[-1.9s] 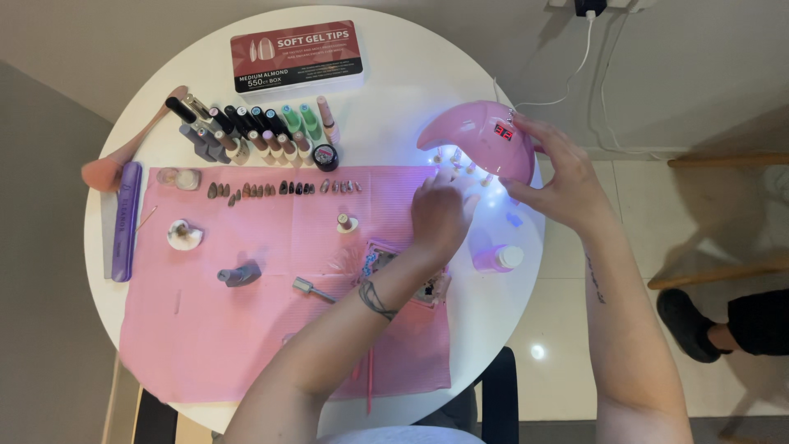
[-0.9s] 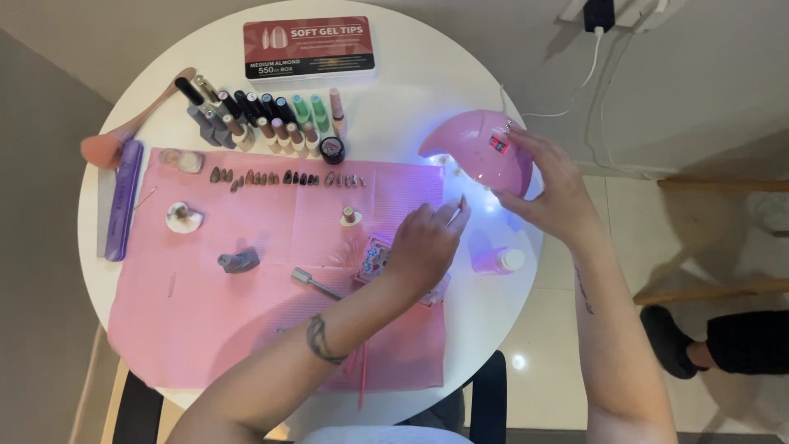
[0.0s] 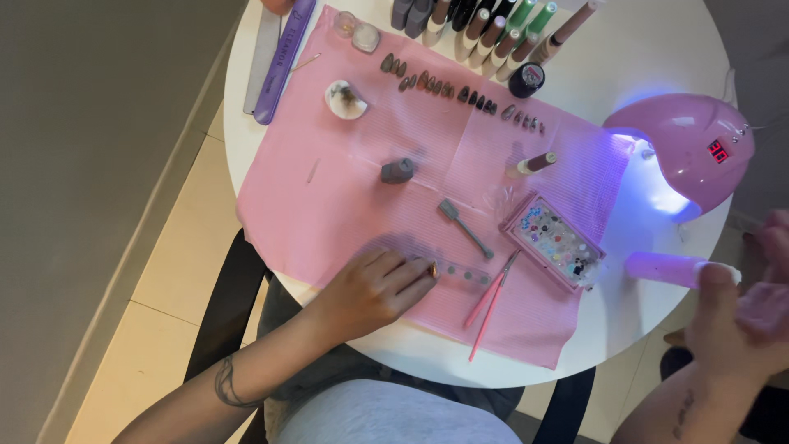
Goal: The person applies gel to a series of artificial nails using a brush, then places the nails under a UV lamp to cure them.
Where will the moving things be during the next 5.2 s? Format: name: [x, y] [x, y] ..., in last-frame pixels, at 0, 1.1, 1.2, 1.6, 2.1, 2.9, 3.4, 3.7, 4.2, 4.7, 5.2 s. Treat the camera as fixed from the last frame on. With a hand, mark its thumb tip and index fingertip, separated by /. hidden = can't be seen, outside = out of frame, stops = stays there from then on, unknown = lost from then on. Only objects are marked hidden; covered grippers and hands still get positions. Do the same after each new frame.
grey polish cap with brush: [403, 168] [403, 168] [403, 168] [403, 168] [411, 169] [425, 170] [445, 164] [461, 156] [504, 193] [525, 258] [502, 256]
artificial nail on a small metal stand: [433, 269] [430, 297] [430, 301] [415, 261] [407, 236] [398, 205] [396, 204] [397, 206] [405, 226] [457, 235] [457, 235]
left hand: [419, 275]/[429, 277] [432, 282]/[426, 274] [434, 287]/[425, 280] [415, 257]/[412, 252] [387, 206]/[387, 196] [395, 203]/[398, 196] [393, 201]/[394, 196] [392, 203]/[394, 196] [396, 223]/[409, 211] [446, 229]/[462, 216] [447, 227]/[460, 218]

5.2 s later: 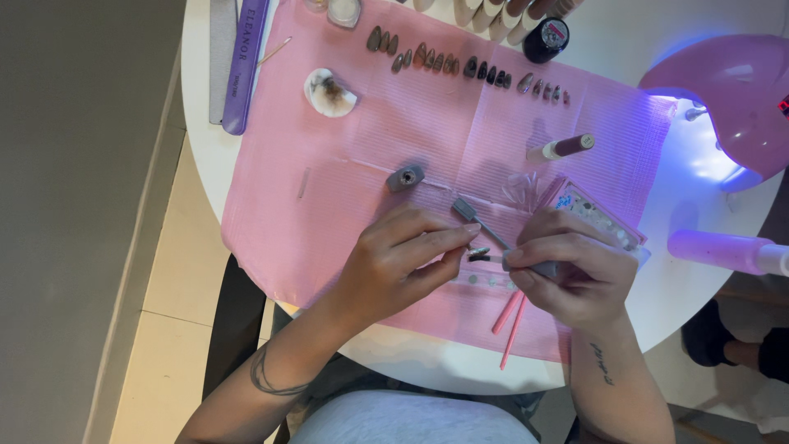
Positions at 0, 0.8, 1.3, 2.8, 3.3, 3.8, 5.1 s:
grey polish cap with brush: [531, 264] [550, 246] [520, 243] [427, 170] [391, 176] [442, 158] [457, 238]
artificial nail on a small metal stand: [477, 252] [474, 253] [476, 250] [382, 223] [379, 236] [377, 243] [398, 253]
left hand: [464, 241]/[480, 233] [459, 240]/[469, 229] [459, 239]/[471, 226] [372, 213]/[374, 209] [366, 220]/[365, 216] [367, 223]/[364, 221] [397, 249]/[387, 236]
right hand: [506, 270]/[509, 259] [529, 262]/[538, 235] [499, 251]/[512, 235] [415, 171]/[426, 164] [389, 179]/[402, 174] [436, 154]/[445, 153] [484, 250]/[470, 230]

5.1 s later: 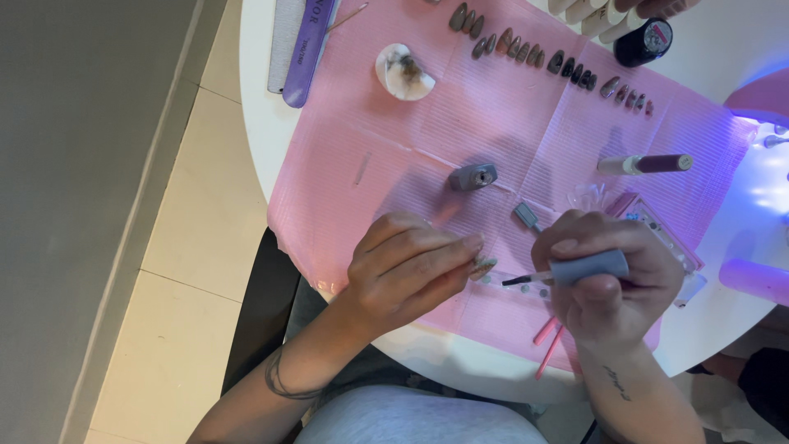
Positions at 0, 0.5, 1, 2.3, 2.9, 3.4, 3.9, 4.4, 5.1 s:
pink UV nail lamp: [767, 99] [767, 99] [767, 99] [767, 99] [767, 99] [767, 99] [767, 99] [767, 99] outside
grey polish cap with brush: [588, 268] [552, 295] [584, 269] [569, 268] [528, 180] [495, 177] [483, 166] stops
artificial nail on a small metal stand: [483, 265] [486, 274] [485, 274] [484, 271] [462, 239] [456, 234] [526, 299] outside [761, 177]
left hand: [480, 259]/[476, 246] [476, 258]/[479, 248] [476, 259]/[476, 249] [476, 255]/[476, 245] [461, 228]/[448, 222] [460, 224]/[448, 224] [520, 278]/[526, 278] [764, 289]/outside [763, 187]/[748, 182]
right hand: [600, 279]/[564, 249] [541, 302]/[536, 272] [578, 271]/[572, 247] [558, 270]/[560, 244] [507, 173]/[515, 169] [476, 183]/[490, 170] outside outside outside

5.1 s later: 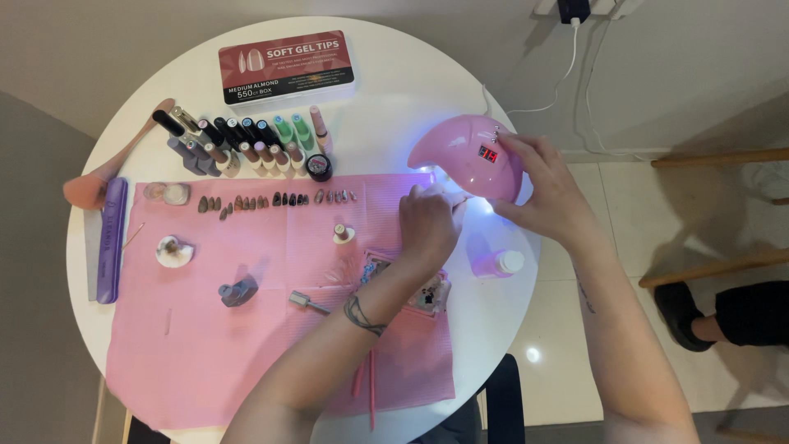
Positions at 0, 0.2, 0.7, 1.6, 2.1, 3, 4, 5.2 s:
pink UV nail lamp: [471, 153] [468, 153] [469, 151] [472, 149] [463, 160] [454, 168] stops
grey polish cap with brush: [245, 287] [245, 287] [245, 287] [245, 287] [245, 287] [245, 287] [252, 294] [275, 281]
artificial nail on a small metal stand: hidden hidden hidden hidden [431, 252] [291, 366] stops
left hand: [464, 209]/[460, 208] [462, 206]/[457, 207] [462, 201]/[456, 197] [453, 179]/[443, 179] [422, 257]/[419, 252] [295, 368]/[277, 362] [235, 322]/[203, 301] [244, 308]/[224, 294]
right hand: [498, 203]/[500, 139] [496, 203]/[491, 139] [496, 199]/[490, 131] [504, 203]/[498, 133] [491, 210]/[486, 144] [251, 338]/[236, 307] [215, 310]/[207, 300] [228, 296]/[223, 285]

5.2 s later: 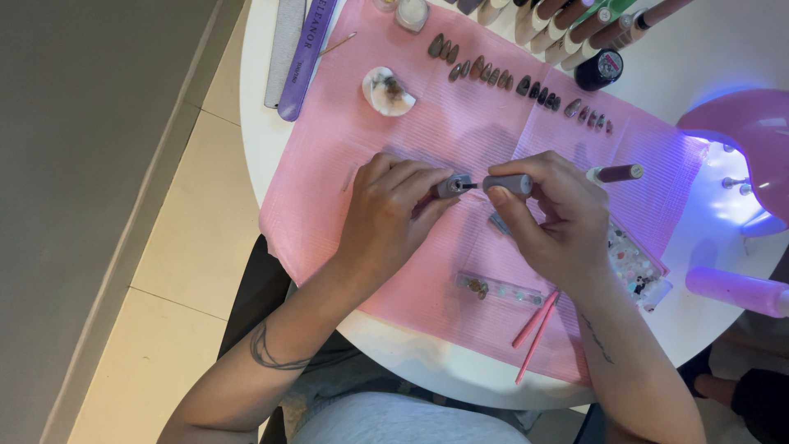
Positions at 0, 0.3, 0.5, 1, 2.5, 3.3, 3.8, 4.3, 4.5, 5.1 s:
grey polish cap with brush: [508, 185] [485, 191] [458, 192] [499, 172] [494, 182] [468, 177] [512, 170] [565, 206] [581, 246] [567, 281]
left hand: [452, 199]/[451, 173] [450, 197]/[451, 173] [451, 194]/[450, 175] [449, 201]/[450, 173] [447, 199]/[450, 170] [446, 197]/[447, 178] [448, 203]/[447, 173] [445, 209]/[440, 164] [445, 256]/[446, 232] [475, 286]/[483, 280]
right hand: [490, 185]/[491, 168] [468, 191]/[466, 177] [456, 189]/[452, 177] [487, 178]/[481, 163] [473, 185]/[473, 173] [452, 182]/[454, 173] [499, 174]/[493, 164] [581, 206]/[544, 198] [583, 247]/[561, 231] [560, 286]/[559, 268]

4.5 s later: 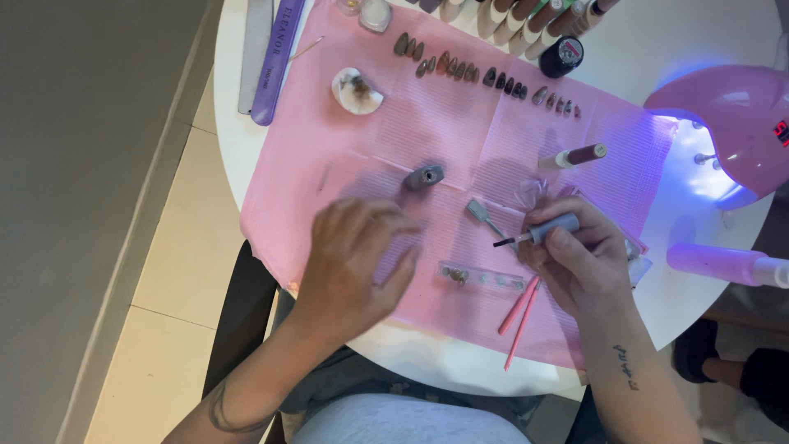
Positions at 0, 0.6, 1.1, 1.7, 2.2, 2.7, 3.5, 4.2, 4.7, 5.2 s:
grey polish cap with brush: [555, 228] [548, 263] [546, 291] [548, 291] [552, 297] [555, 285] [563, 289] [582, 267] [560, 297] [581, 288]
artificial nail on a small metal stand: [457, 275] [458, 273] [490, 286] [491, 282] [495, 282] [496, 284] [501, 287] [487, 297] stops
left hand: [419, 245]/[418, 222] [453, 275]/[459, 267] [471, 268]/[480, 275] [480, 265]/[484, 271] [480, 264]/[484, 269] [482, 265]/[485, 271] [486, 268]/[489, 278] [477, 281]/[464, 296] stops
right hand: [551, 228]/[532, 215] [535, 268]/[533, 251] [545, 302]/[531, 283] [538, 300]/[533, 280] [543, 308]/[534, 286] [544, 293]/[544, 275] [554, 297]/[550, 276] [588, 275]/[566, 258] [557, 310]/[543, 289] [577, 298]/[563, 277]

